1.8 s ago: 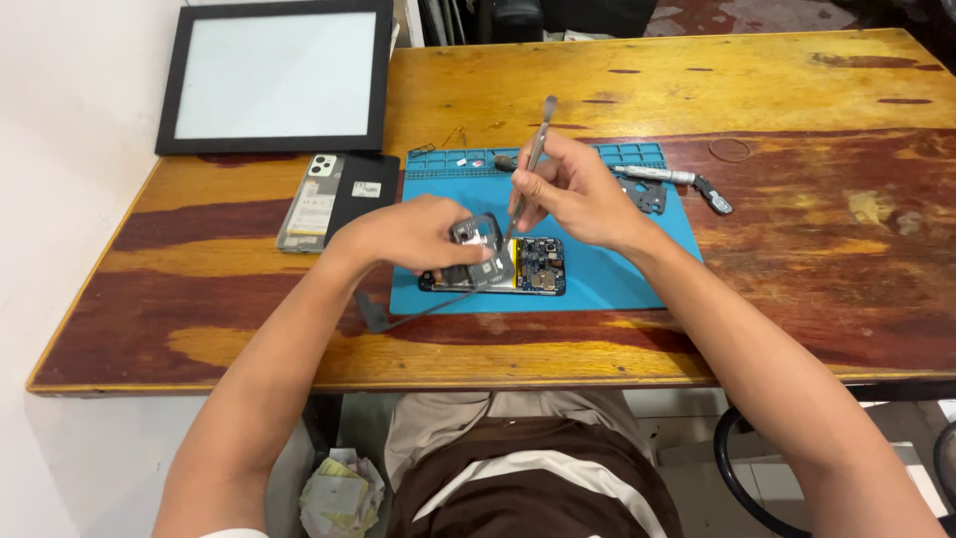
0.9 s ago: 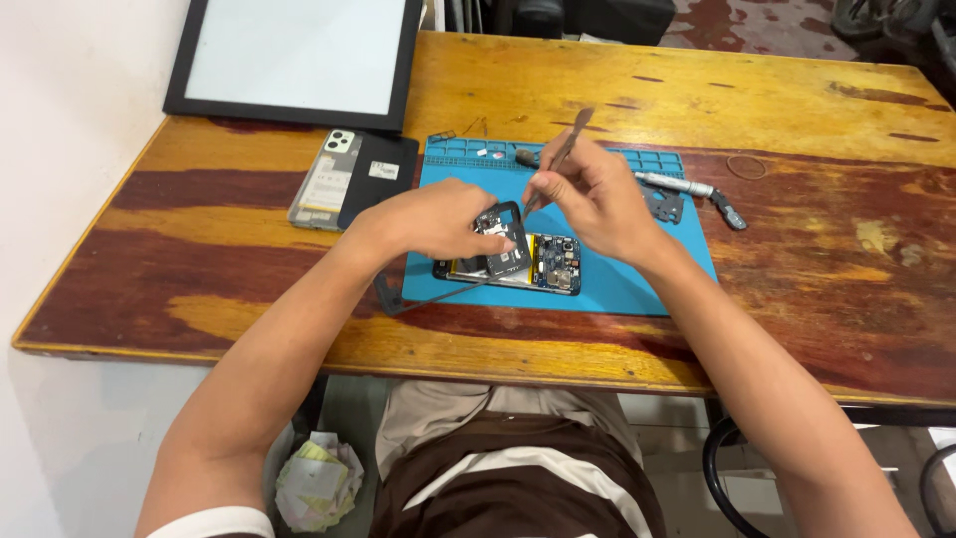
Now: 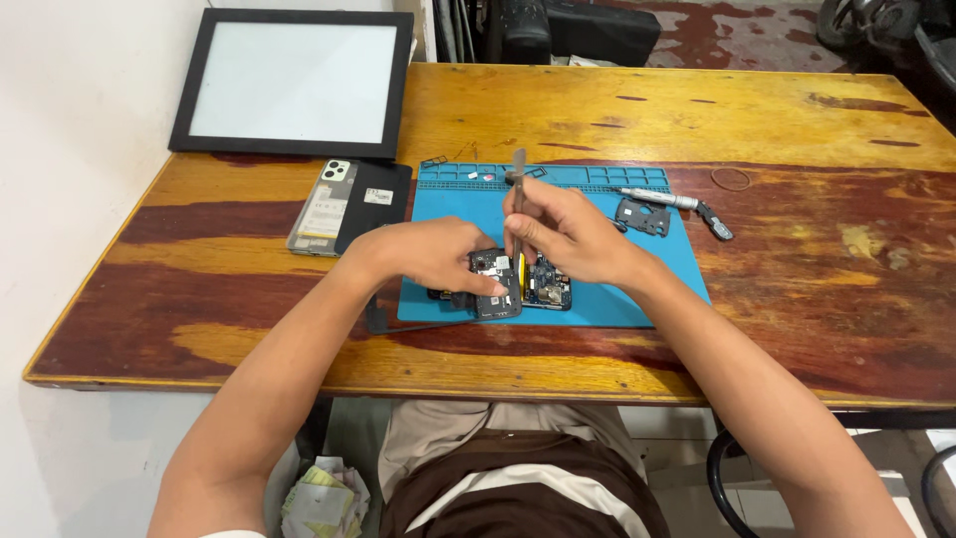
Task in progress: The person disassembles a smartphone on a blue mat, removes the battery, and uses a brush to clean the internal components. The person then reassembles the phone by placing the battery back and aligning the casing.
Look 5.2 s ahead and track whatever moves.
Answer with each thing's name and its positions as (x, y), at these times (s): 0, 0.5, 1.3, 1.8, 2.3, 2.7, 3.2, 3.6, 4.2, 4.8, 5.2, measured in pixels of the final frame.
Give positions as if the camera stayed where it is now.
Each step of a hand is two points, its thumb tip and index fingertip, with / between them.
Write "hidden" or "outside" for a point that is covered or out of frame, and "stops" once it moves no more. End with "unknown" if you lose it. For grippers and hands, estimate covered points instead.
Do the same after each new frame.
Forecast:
metal pry tool: (518, 211) (518, 211) (517, 253) (524, 255) (555, 191) (549, 196) (546, 194) (545, 204) (548, 201) (543, 205) (577, 170)
left hand: (500, 297)/(470, 269) (499, 297)/(468, 274) (499, 294)/(478, 279) (501, 297)/(468, 281) (501, 294)/(482, 292) (499, 297)/(475, 292) (501, 296)/(476, 290) (501, 295)/(475, 286) (501, 298)/(475, 292) (501, 297)/(471, 289) (503, 275)/(474, 270)
right hand: (509, 219)/(511, 222) (508, 220)/(512, 232) (515, 265)/(516, 273) (515, 275)/(524, 278) (540, 197)/(539, 201) (531, 204)/(533, 212) (531, 200)/(534, 208) (526, 210)/(533, 223) (529, 207)/(536, 218) (526, 212)/(537, 224) (557, 167)/(560, 187)

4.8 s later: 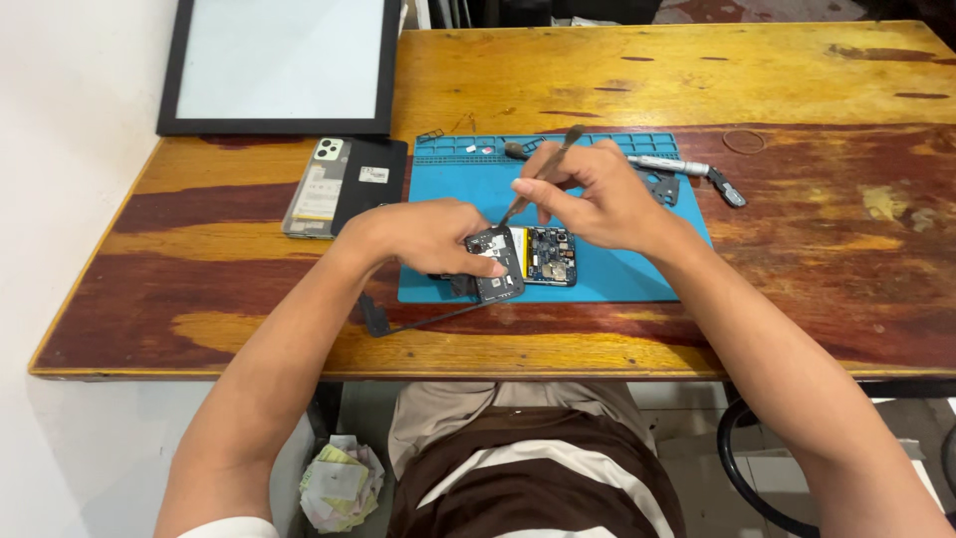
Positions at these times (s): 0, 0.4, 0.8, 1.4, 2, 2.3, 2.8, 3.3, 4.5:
black plastic phone midframe: (460, 276) (463, 258) (474, 194) (483, 209) (480, 224) stops
metal pry tool: (539, 178) (575, 138) (552, 165) (545, 164) (534, 185) (541, 194) stops
left hand: (500, 276)/(469, 269) (502, 254)/(472, 249) (491, 135)/(500, 142) (506, 184)/(524, 127) (510, 191)/(525, 162) (509, 193)/(524, 171) (509, 198)/(527, 177) (508, 193)/(524, 173) (511, 193)/(520, 182)
right hand: (521, 186)/(534, 198) (553, 136)/(557, 158) (532, 159)/(537, 163) (532, 168)/(518, 145) (551, 202)/(496, 161) (543, 201)/(493, 165) (537, 203)/(490, 159) (547, 210)/(497, 165) (544, 200)/(494, 158)

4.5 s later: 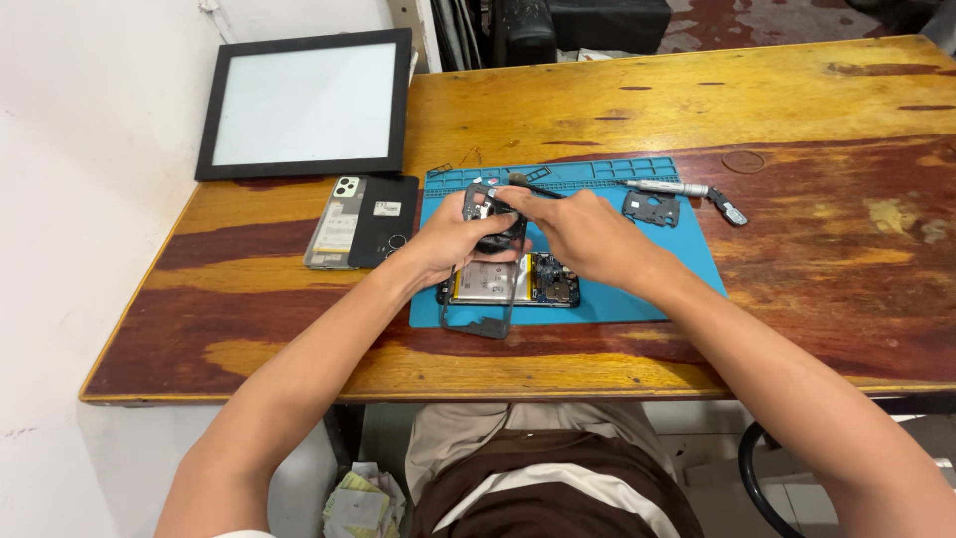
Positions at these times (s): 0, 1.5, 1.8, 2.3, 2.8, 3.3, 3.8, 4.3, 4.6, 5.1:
metal pry tool: (544, 215) (541, 214) (541, 210) (539, 213) (532, 216) (567, 183) (574, 195) (583, 192) (556, 201) (544, 213)
left hand: (514, 218)/(523, 207) (515, 221)/(525, 208) (516, 217)/(527, 198) (513, 217)/(524, 193) (512, 217)/(521, 201) (514, 212)/(528, 188) (513, 209)/(531, 178) (453, 153)/(536, 173) (467, 165)/(530, 190) (473, 171)/(535, 199)
right hand: (544, 224)/(495, 186) (547, 223)/(496, 186) (545, 221)/(493, 185) (542, 222)/(498, 186) (516, 216)/(489, 180) (543, 182)/(539, 161) (528, 189)/(560, 208) (540, 167)/(547, 168) (516, 192)/(508, 175) (506, 198)/(505, 191)

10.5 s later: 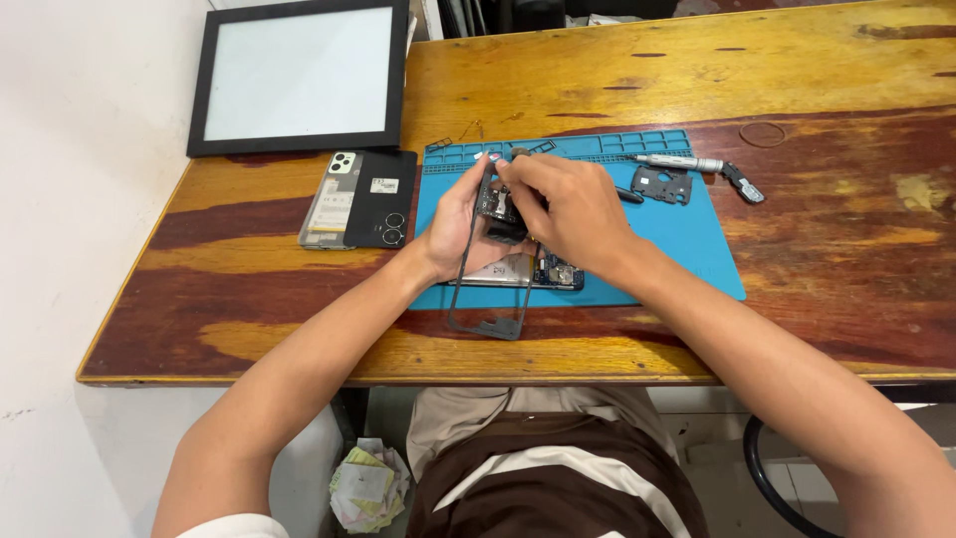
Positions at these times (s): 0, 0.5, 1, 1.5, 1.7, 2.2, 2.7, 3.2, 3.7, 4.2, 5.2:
metal pry tool: (554, 194) (556, 195) (553, 195) (553, 197) (555, 207) (556, 204) (561, 209) (564, 202) (559, 198) (565, 138) (542, 146)
left hand: (482, 153)/(537, 181) (484, 154)/(538, 184) (482, 153)/(536, 185) (478, 157)/(530, 188) (485, 158)/(530, 183) (482, 155)/(535, 185) (481, 159)/(543, 184) (484, 152)/(536, 192) (482, 154)/(538, 187) (481, 152)/(550, 165) (480, 155)/(544, 181)
right hand: (507, 179)/(507, 175) (506, 179)/(510, 179) (507, 182)/(503, 169) (507, 188)/(501, 174) (507, 205)/(497, 191) (506, 199)/(501, 186) (505, 206)/(498, 188) (508, 199)/(499, 185) (497, 195)/(500, 177) (587, 85)/(603, 90) (567, 95)/(589, 100)

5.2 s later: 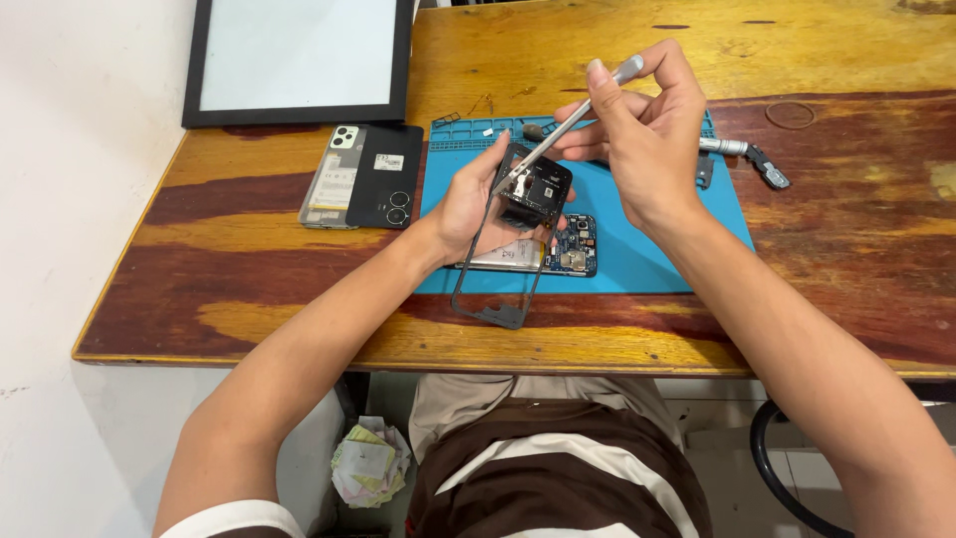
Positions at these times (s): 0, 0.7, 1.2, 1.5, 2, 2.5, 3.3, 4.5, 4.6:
metal pry tool: (569, 123) (568, 128) (557, 138) (560, 137) (558, 134) (556, 132) (553, 137) (594, 117) (578, 124)
left hand: (500, 130)/(567, 161) (504, 129)/(570, 171) (502, 133)/(566, 169) (502, 131)/(568, 170) (503, 130)/(566, 165) (503, 127)/(571, 161) (501, 124)/(570, 161) (501, 132)/(563, 171) (506, 118)/(524, 187)
right hand: (599, 67)/(622, 73) (590, 79)/(612, 85) (576, 84)/(601, 85) (580, 86)/(606, 85) (577, 84)/(603, 81) (578, 86)/(604, 91) (555, 123)/(597, 102) (554, 131)/(544, 151) (540, 139)/(530, 161)

